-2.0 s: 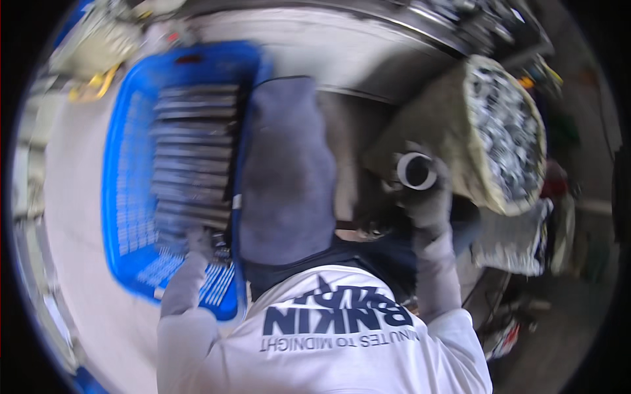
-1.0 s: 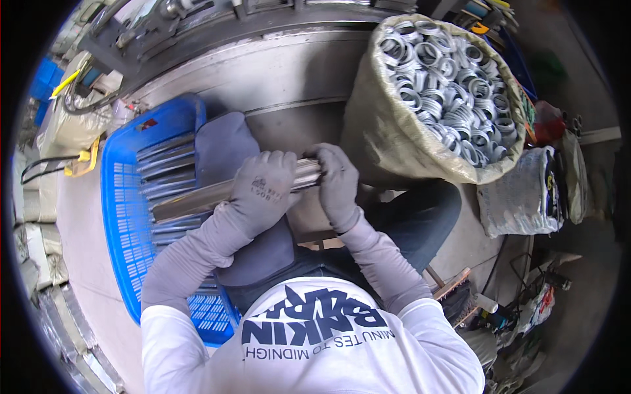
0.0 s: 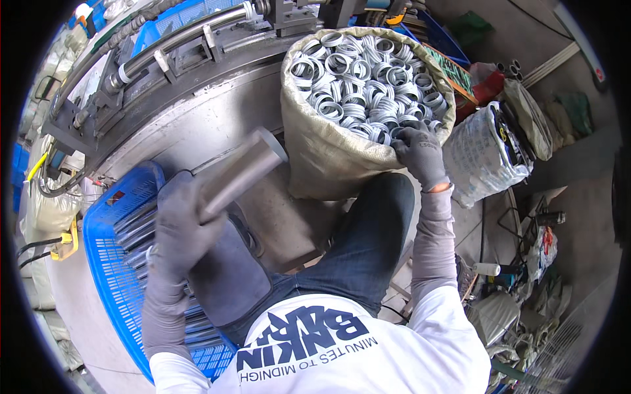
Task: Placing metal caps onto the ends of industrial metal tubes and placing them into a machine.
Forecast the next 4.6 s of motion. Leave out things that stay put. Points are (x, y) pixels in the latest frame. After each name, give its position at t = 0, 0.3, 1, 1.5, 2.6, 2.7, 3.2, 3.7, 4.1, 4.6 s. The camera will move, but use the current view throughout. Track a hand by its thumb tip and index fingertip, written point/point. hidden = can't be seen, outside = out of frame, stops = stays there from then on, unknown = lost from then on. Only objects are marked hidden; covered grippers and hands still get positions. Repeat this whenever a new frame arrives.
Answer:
shiny steel tube: (219, 192) (226, 214) (223, 213) (221, 219) (214, 220) (212, 222) (205, 196) (194, 131) (178, 28) (147, 59)
threaded metal ring cap: (187, 241) (155, 260) (155, 261) (154, 261) (146, 268) (144, 271) (139, 249) (119, 192) (107, 76) (126, 71)
threaded metal ring cap: hidden hidden (301, 169) (291, 175) (281, 177) (279, 178) (271, 151) (277, 87) (255, 0) hidden
left hand: (214, 214)/(202, 179) (235, 223)/(227, 195) unknown
right hand: (399, 141)/(402, 133) (398, 125)/(400, 120) (301, 157)/(284, 147) (289, 159)/(278, 161) (409, 125)/(411, 112) (415, 118)/(416, 108) (422, 113)/(421, 99) (420, 121)/(423, 114) (424, 104)/(433, 86) (422, 125)/(418, 111)

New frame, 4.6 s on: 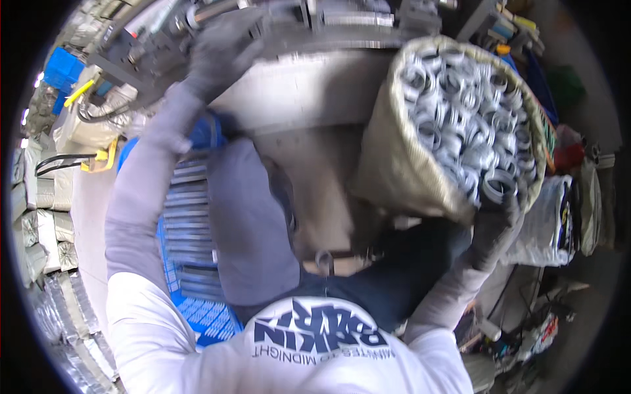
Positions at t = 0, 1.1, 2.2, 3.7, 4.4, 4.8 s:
shiny steel tube: hidden (199, 261) (248, 228) (212, 167) (228, 206) (229, 207)
threaded metal ring cap: (498, 187) (367, 195) (328, 198) (339, 189) (174, 233) (177, 211)
left hand: (253, 43)/(255, 12) (222, 260)/(219, 251) (310, 234)/(302, 210) (169, 160)/(179, 132) (239, 222)/(234, 184) (246, 217)/(238, 182)
right hand: (510, 192)/(510, 171) (387, 187)/(364, 168) (342, 192)/(338, 179) (334, 180)/(323, 174) (339, 194)/(338, 195) (336, 179)/(333, 181)

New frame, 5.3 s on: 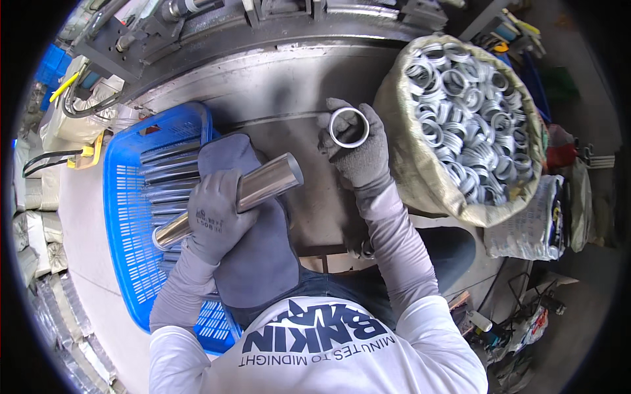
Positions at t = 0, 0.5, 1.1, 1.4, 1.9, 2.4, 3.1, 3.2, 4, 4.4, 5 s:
shiny steel tube: (229, 202) (249, 247) (253, 239) (261, 241) (254, 245) (284, 257) (265, 214) (260, 213) (263, 198) (262, 215) outside
threaded metal ring cap: (159, 238) (159, 269) (162, 258) (167, 261) (164, 258) (174, 264) (157, 237) (154, 237) (155, 225) (154, 239) outside
threaded metal ring cap: (348, 127) (352, 195) (352, 193) (353, 175) (353, 198) (372, 195) (361, 173) (358, 174) (356, 170) (359, 172) outside
threaded metal ring cap: hidden hidden hidden hidden hidden hidden hidden hidden hidden (497, 139) (384, 169)
left hand: (249, 207)/(241, 176) (289, 208)/(282, 188) (289, 210)/(284, 189) (293, 212)/(289, 189) (293, 210)/(288, 190) (269, 222)/(273, 177) (263, 194)/(266, 163) (264, 194)/(267, 163) (263, 200)/(268, 161) (261, 195)/(264, 159) outside
right hand: (360, 109)/(328, 106) (347, 182)/(338, 169) (358, 174)/(350, 171) (367, 162)/(368, 155) (360, 182)/(337, 175) (379, 171)/(371, 161) (446, 98)/(443, 80) (468, 118)/(465, 101) (459, 71)/(462, 62) (488, 145)/(489, 136) (378, 190)/(375, 190)

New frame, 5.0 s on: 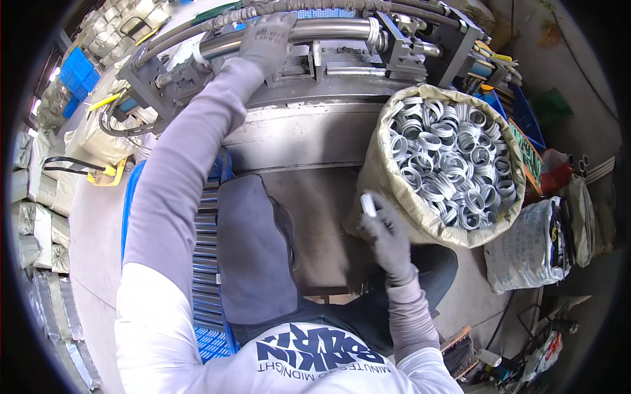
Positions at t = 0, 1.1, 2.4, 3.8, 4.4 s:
shiny steel tube: (288, 33) (286, 48) stops
shiny steel tube: hidden hidden (200, 256) (284, 217) (278, 231)
threaded metal ring cap: (200, 53) hidden (217, 67) stops
threaded metal ring cap: (374, 33) hidden hidden (360, 44) (360, 44)
threaded metal ring cap: (369, 205) (374, 217) (358, 233) (384, 235) (197, 254)
left hand: (283, 44)/(289, 17) (210, 306)/(210, 294) (197, 231)/(196, 224) (230, 239)/(256, 209) (275, 242)/(277, 211)
right hand: (364, 222)/(363, 224) (388, 211)/(376, 200) (352, 227)/(342, 212) (371, 228)/(384, 208) (452, 206)/(477, 177)

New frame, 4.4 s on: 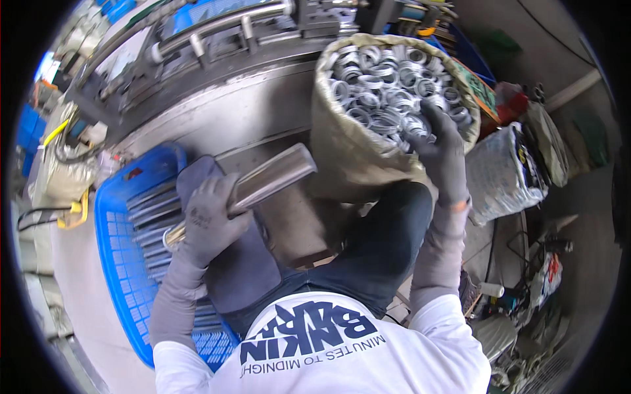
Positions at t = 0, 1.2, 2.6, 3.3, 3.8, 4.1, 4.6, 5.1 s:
shiny steel tube: (242, 196) (244, 204) (214, 18) hidden hidden hidden hidden hidden
threaded metal ring cap: (169, 239) (170, 238) (141, 56) hidden hidden hidden hidden hidden
threaded metal ring cap: (422, 131) (313, 170) outside hidden hidden hidden hidden hidden
left hand: (242, 209)/(236, 175) (257, 218)/(252, 178) (221, 24)/(224, 1) (211, 106)/(211, 78) (187, 299)/(191, 294) (197, 283)/(202, 278) (261, 208)/(266, 205) (293, 202)/(295, 200)
right hand: (407, 134)/(425, 102) (316, 155)/(307, 152) (320, 175)/(311, 165) (309, 195)/(314, 193) (331, 262)/(336, 263) (344, 249)/(337, 251) (371, 292)/(370, 291) (358, 304)/(356, 308)

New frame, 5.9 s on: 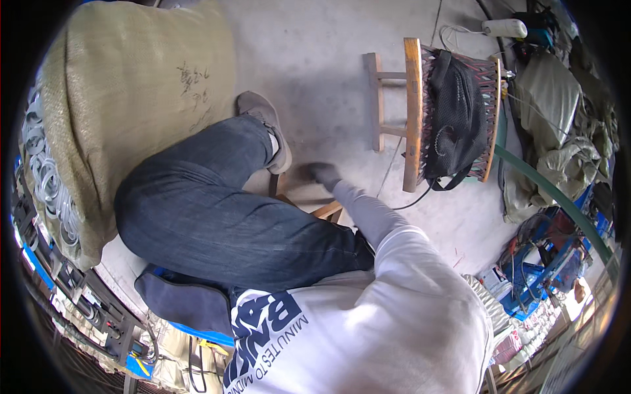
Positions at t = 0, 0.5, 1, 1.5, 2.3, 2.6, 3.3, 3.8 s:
left hand: (190, 218)/(194, 208) (200, 211)/(203, 203) (241, 325)/(239, 317) (273, 326)/(273, 320) (246, 285)/(248, 279) (240, 288)/(241, 282) (209, 303)/(209, 294) (226, 299)/(226, 293)
right hand: (308, 175)/(305, 172) (361, 199)/(362, 199) (346, 176)/(342, 175) (385, 126)/(378, 124) outside (74, 226)/(69, 209) (187, 168)/(186, 159) (227, 172)/(224, 171)

